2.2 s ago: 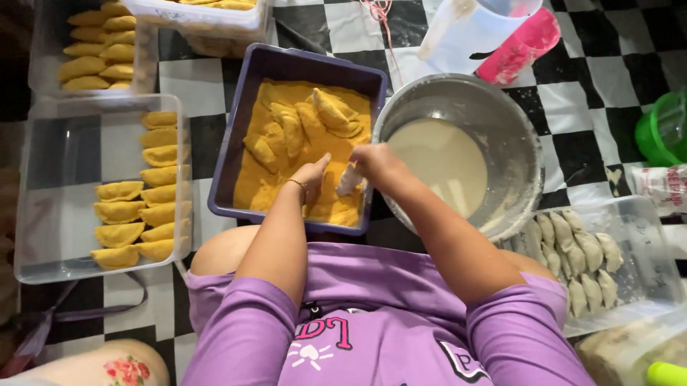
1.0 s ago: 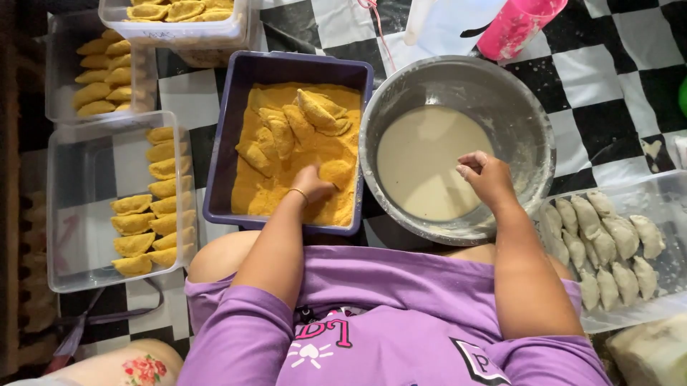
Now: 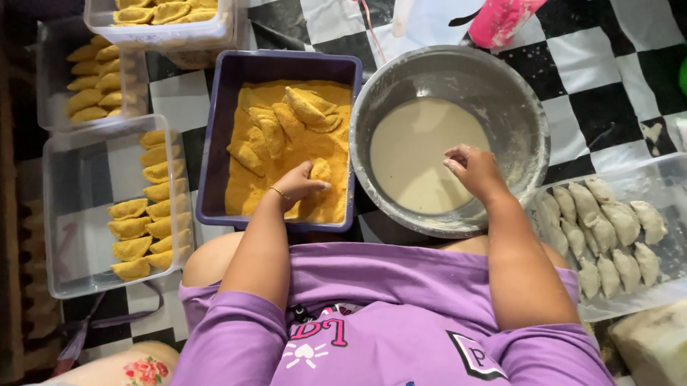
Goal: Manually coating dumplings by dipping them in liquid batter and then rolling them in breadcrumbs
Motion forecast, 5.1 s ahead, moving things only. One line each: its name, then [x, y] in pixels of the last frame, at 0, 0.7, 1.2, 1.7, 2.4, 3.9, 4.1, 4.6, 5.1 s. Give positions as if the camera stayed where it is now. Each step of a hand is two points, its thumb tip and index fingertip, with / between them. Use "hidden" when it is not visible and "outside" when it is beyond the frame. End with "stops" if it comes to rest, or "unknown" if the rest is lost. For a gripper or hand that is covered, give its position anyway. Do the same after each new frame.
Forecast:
half-moon dumpling: [319, 174] [301, 183] [286, 181] [286, 182] [289, 179] [304, 186] [317, 178] [309, 175] [268, 124]
half-moon dumpling: hidden hidden hidden hidden [590, 195] [573, 177] [482, 152] [428, 160] [432, 146]
left hand: [326, 190]/[321, 170] [310, 166]/[302, 170] [293, 164]/[283, 172] [295, 164]/[286, 173] [297, 161]/[288, 169] [322, 183]/[308, 181] [332, 182]/[318, 173] [324, 180]/[315, 170] [256, 116]/[238, 117]
right hand: [449, 165]/[447, 156] [627, 205]/[627, 201] [585, 204]/[598, 193] [557, 196]/[573, 188] [581, 212]/[583, 198] [584, 165]/[569, 151] [479, 154]/[484, 137] [427, 153]/[429, 148] [421, 161]/[425, 143]

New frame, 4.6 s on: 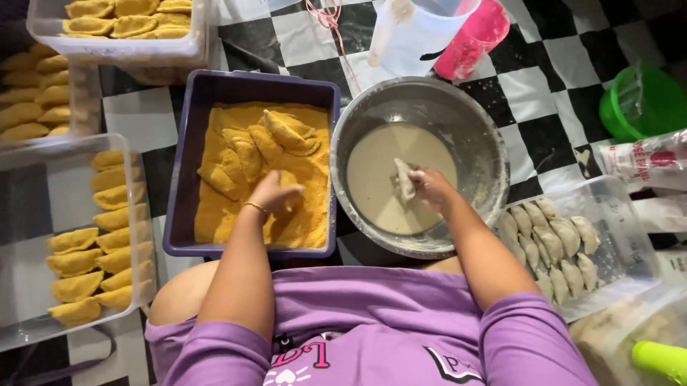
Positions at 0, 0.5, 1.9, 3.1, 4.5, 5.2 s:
half-moon dumpling: [287, 193] [245, 140] [251, 133] stops
half-moon dumpling: [404, 179] [408, 166] [455, 159] [282, 171] [310, 189] [308, 159]
left hand: [304, 198]/[294, 188] [235, 132]/[213, 132] [317, 194]/[293, 174] [303, 182]/[283, 173] [309, 204]/[302, 194] [310, 167]/[302, 150]
right hand: [403, 173]/[403, 168] [399, 181]/[402, 164] [446, 153]/[456, 141] [415, 187]/[416, 181] [430, 180]/[428, 173] [425, 178]/[419, 159]

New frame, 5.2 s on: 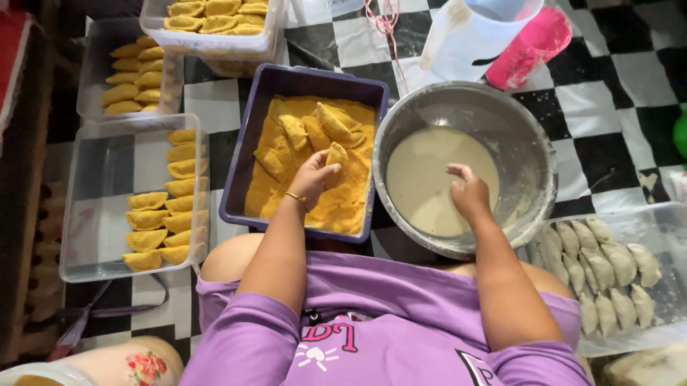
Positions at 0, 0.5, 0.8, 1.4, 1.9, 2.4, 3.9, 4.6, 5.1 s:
half-moon dumpling: [337, 158] [336, 163] [336, 163] [311, 171] [259, 174] [276, 196] stops
crumb-coated half-moon dumpling: [333, 124] [333, 124] [333, 124] [333, 124] [333, 124] [318, 126] [351, 182] [349, 188] [338, 179]
left hand: [338, 167]/[333, 151] [347, 173]/[344, 153] [346, 172]/[345, 153] [326, 175]/[325, 174] [288, 165]/[271, 156] [335, 132]/[315, 125] [356, 200]/[353, 174] [350, 191]/[351, 173] [340, 177]/[336, 167]
right hand: [453, 189]/[448, 169] [368, 173]/[344, 152] [371, 170]/[346, 150] [430, 186]/[424, 153] [443, 199]/[447, 185] [431, 205]/[439, 194] [378, 193]/[362, 166] [383, 199]/[359, 174] [376, 206]/[350, 193]

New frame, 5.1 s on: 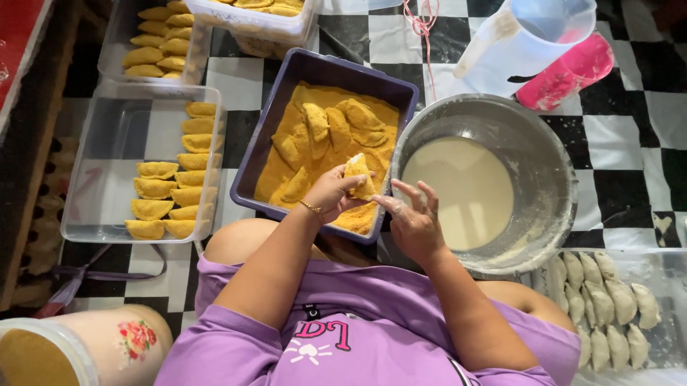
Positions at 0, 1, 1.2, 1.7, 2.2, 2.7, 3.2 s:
crumb-coated half-moon dumpling: [359, 178] [344, 186] [350, 194] [352, 168] [355, 160] [347, 194] [351, 182]
left hand: [362, 177]/[360, 166] [342, 197]/[347, 189] [349, 211]/[350, 199] [352, 186]/[357, 158] [351, 170]/[352, 145] [345, 179]/[333, 177] [342, 181]/[350, 166]
right hand: [396, 213]/[372, 197] [444, 198]/[433, 175] [450, 197]/[439, 175] [454, 201]/[446, 181] stops

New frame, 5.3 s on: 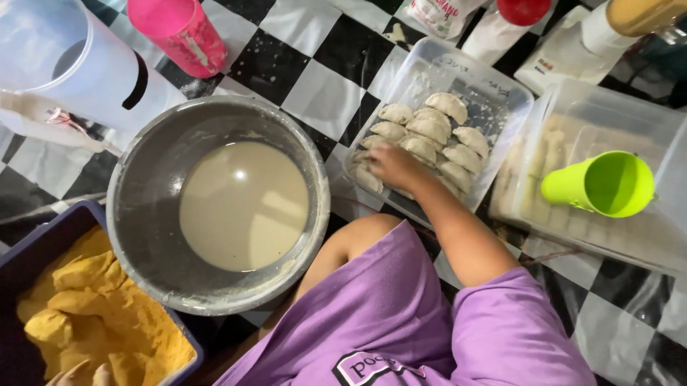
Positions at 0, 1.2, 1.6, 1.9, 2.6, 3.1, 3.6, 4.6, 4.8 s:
pale half-moon dumpling: [370, 163] [354, 155] [272, 177] [245, 219] [236, 202] [221, 205] [223, 205] [240, 210] [235, 214]
right hand: [374, 167]/[369, 157] [352, 145]/[344, 138] [272, 182]/[275, 172] [238, 218]/[239, 209] [229, 220]/[230, 185] [231, 227]/[220, 195] [206, 200]/[220, 201] [232, 213]/[235, 201] [228, 214]/[228, 200]

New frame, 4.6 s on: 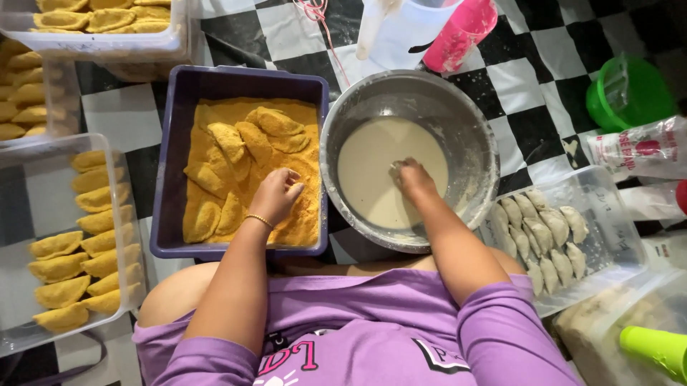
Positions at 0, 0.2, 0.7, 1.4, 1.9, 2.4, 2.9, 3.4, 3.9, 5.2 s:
pale half-moon dumpling: [396, 173] [393, 172] [403, 160] [405, 156] [402, 160] [413, 165] [412, 150] [308, 186] [277, 172] [271, 178]
left hand: [301, 191]/[297, 182] [302, 191]/[297, 182] [303, 192]/[298, 183] [302, 193]/[297, 183] [302, 193]/[297, 184] [302, 195]/[297, 184] [311, 197]/[300, 177] [279, 158]/[290, 184] [291, 188]/[279, 179] [267, 165]/[274, 172]
right hand: [394, 170]/[395, 164] [393, 168]/[393, 159] [405, 153]/[400, 152] [408, 163]/[403, 144] [410, 156]/[400, 144] [417, 143]/[409, 147] [400, 155]/[410, 134] [312, 180]/[306, 173] [527, 180]/[532, 171] [514, 256]/[518, 247]

